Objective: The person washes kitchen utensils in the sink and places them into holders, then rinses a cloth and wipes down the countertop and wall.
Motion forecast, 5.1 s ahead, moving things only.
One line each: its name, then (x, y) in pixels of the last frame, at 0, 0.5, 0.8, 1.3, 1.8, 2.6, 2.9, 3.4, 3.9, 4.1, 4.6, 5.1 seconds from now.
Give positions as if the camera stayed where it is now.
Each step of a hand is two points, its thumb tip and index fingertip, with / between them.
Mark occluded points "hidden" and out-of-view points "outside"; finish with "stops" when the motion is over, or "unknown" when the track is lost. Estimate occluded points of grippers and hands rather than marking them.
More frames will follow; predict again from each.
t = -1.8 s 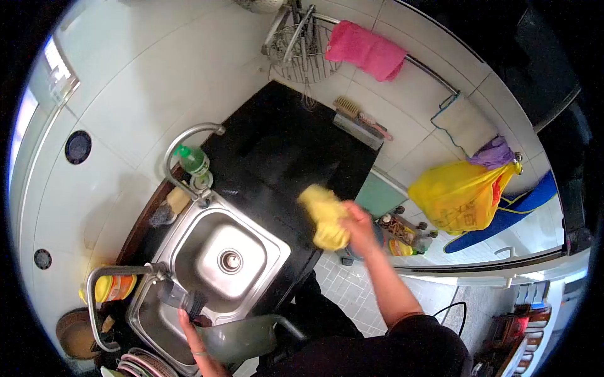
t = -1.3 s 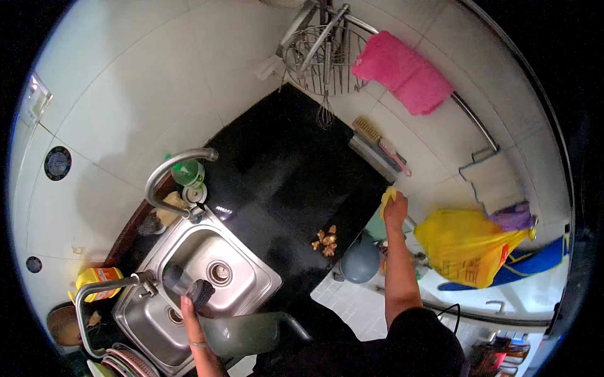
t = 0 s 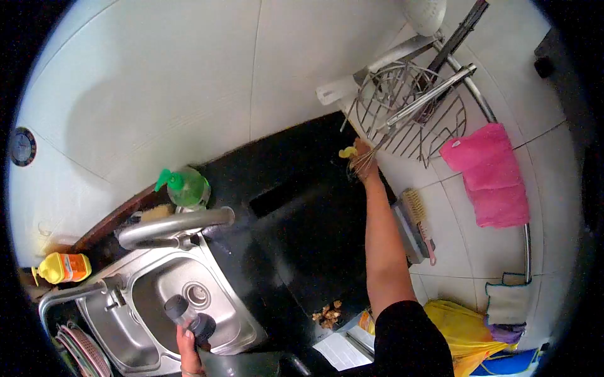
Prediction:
yellow cloth: (350, 154) (324, 133) (288, 151) (288, 160) (266, 159) (232, 133) (245, 147) (236, 153) (241, 148) (238, 150) (240, 152) (242, 138)
clear spice grinder with grey caps: (189, 318) (184, 310) (186, 302) (177, 308) (180, 309) (168, 316) (155, 328) (163, 326) (159, 326) (161, 327) (164, 325) (166, 321)
dark green pot with spout: (243, 365) (242, 354) (241, 348) (224, 356) (228, 364) (222, 364) (211, 370) (218, 371) (214, 374) (216, 372) stops
left hand: (188, 329)/(189, 317) (182, 319)/(183, 309) (182, 313)/(184, 302) (173, 316)/(177, 304) (174, 323)/(181, 311) (167, 330)/(171, 316) (154, 342)/(160, 328) (161, 343)/(165, 327) (158, 341)/(162, 326) (160, 341)/(162, 326) (162, 338)/(165, 323) (164, 333)/(166, 320)
right hand: (352, 154)/(354, 139) (315, 144)/(307, 128) (276, 176)/(261, 156) (342, 166)/(344, 154) (290, 170)/(287, 150) (230, 139)/(238, 130) (249, 143)/(257, 138) (239, 142)/(249, 143) (238, 145)/(257, 133) (233, 143)/(255, 133) (236, 137)/(260, 131) (202, 157)/(244, 133)

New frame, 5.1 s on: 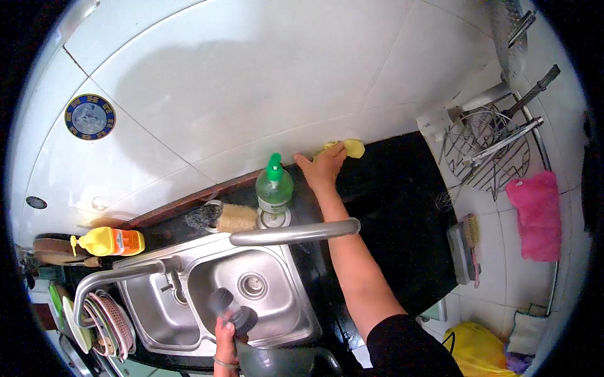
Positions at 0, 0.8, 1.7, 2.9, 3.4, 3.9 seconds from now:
yellow cloth: (344, 149) (263, 97) hidden (355, 153) (377, 153) (390, 123)
clear spice grinder with grey caps: (233, 311) (219, 312) (202, 326) (222, 318) (226, 317) (221, 319)
left hand: (231, 323)/(231, 309) (218, 326)/(221, 314) (199, 336)/(203, 320) (220, 328)/(231, 322) (224, 321)/(232, 314) (221, 323)/(225, 314)
right hand: (297, 158)/(341, 142) (281, 125)/(271, 117) outside (360, 147)/(374, 134) (366, 162)/(362, 148) (388, 125)/(398, 115)

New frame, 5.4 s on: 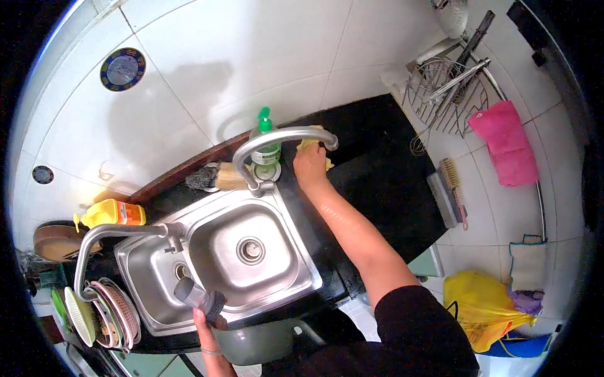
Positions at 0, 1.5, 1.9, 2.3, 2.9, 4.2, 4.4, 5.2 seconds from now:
yellow cloth: (314, 148) (315, 214) (322, 238) (288, 316) (357, 167) (406, 202) (421, 209) (338, 321)
clear spice grinder with grey caps: (200, 297) (189, 312) (185, 328) (179, 320) (208, 290) (213, 289) (216, 293) (217, 309)
dark green pot with spout: (255, 342) (238, 372) outside outside (261, 342) (275, 339) (280, 343) (259, 353)
left hand: (197, 312)/(205, 299) (181, 322)/(199, 317) (177, 335)/(192, 326) (170, 328)/(183, 320) (202, 302)/(212, 290) (208, 300)/(223, 302) (209, 305)/(225, 306) (220, 319)/(219, 298)
right hand: (303, 156)/(306, 152) (311, 243)/(309, 232) (310, 251)/(317, 235) (292, 314)/(295, 307) (361, 182)/(365, 172) (411, 219)/(407, 210) (417, 228)/(416, 215) (340, 311)/(338, 307)

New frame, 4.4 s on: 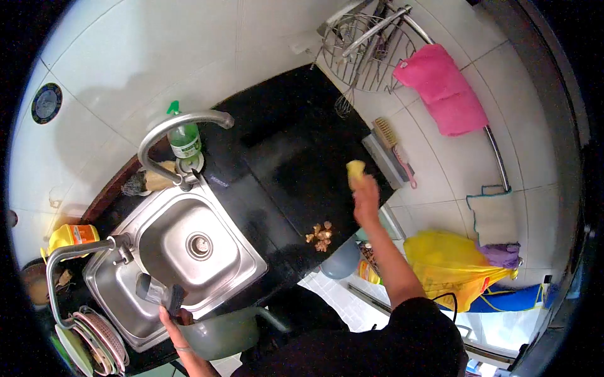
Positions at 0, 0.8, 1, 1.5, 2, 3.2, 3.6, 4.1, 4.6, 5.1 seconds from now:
yellow cloth: (356, 173) (283, 304) (226, 323) (297, 114) (293, 101) (356, 146) (289, 171) (207, 145) (289, 95) (201, 164)
clear spice grinder with grey caps: (160, 293) (167, 289) (199, 289) (301, 90) (307, 70) stops
dark green pot with spout: (221, 335) (226, 337) (231, 325) (238, 294) (236, 276) (333, 96) stops
green soap pump bottle: (184, 136) (184, 136) (184, 136) (184, 136) (184, 136) (184, 136) (184, 136) (189, 131) (279, 78) (262, 78)
left hand: (157, 306)/(174, 305) (167, 318)/(164, 297) (198, 313)/(180, 285) (180, 262)/(190, 261) (178, 253)/(191, 253) (189, 259)/(189, 252) (171, 279)/(172, 272) (179, 283)/(181, 278) (171, 262)/(169, 256) (143, 177)/(132, 171)
right hand: (356, 194)/(352, 181) (281, 294)/(279, 290) (210, 318)/(199, 277) (288, 93)/(313, 78) (293, 95)/(307, 71) (352, 124)/(353, 129) (284, 154)/(278, 135) (184, 126)/(191, 116) (273, 74)/(285, 65) (187, 145)/(185, 142)

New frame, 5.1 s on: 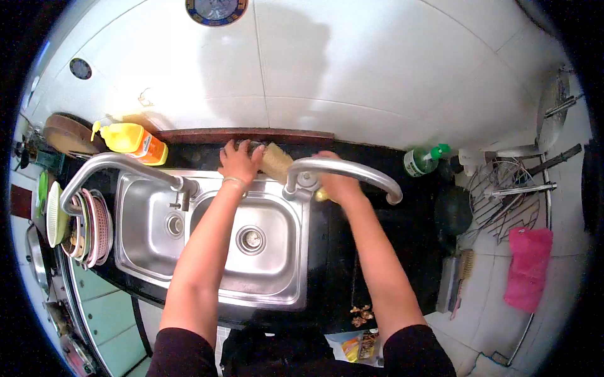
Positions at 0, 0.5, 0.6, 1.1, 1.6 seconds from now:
yellow cloth: (324, 193) (380, 183) (385, 184) (320, 153) (306, 282)
round metal sink strainer: (308, 177) (367, 160) (377, 162) stops
round metal sink strainer: (250, 158) (250, 158) (250, 158) (252, 156) (235, 169)
steel wool scrubber: (243, 149) (222, 150) (218, 148) (223, 169) (228, 189)
tan loofah sponge: (276, 162) (276, 162) (276, 162) (276, 162) (260, 176)
left hand: (256, 156)/(249, 140) (219, 155)/(215, 151) (216, 152)/(211, 152) (254, 162)/(234, 153) (225, 175)/(222, 171)
right hand: (324, 167)/(322, 161) (376, 162)/(385, 164) (387, 163)/(397, 165) (314, 171)/(314, 165) (305, 264)/(304, 259)

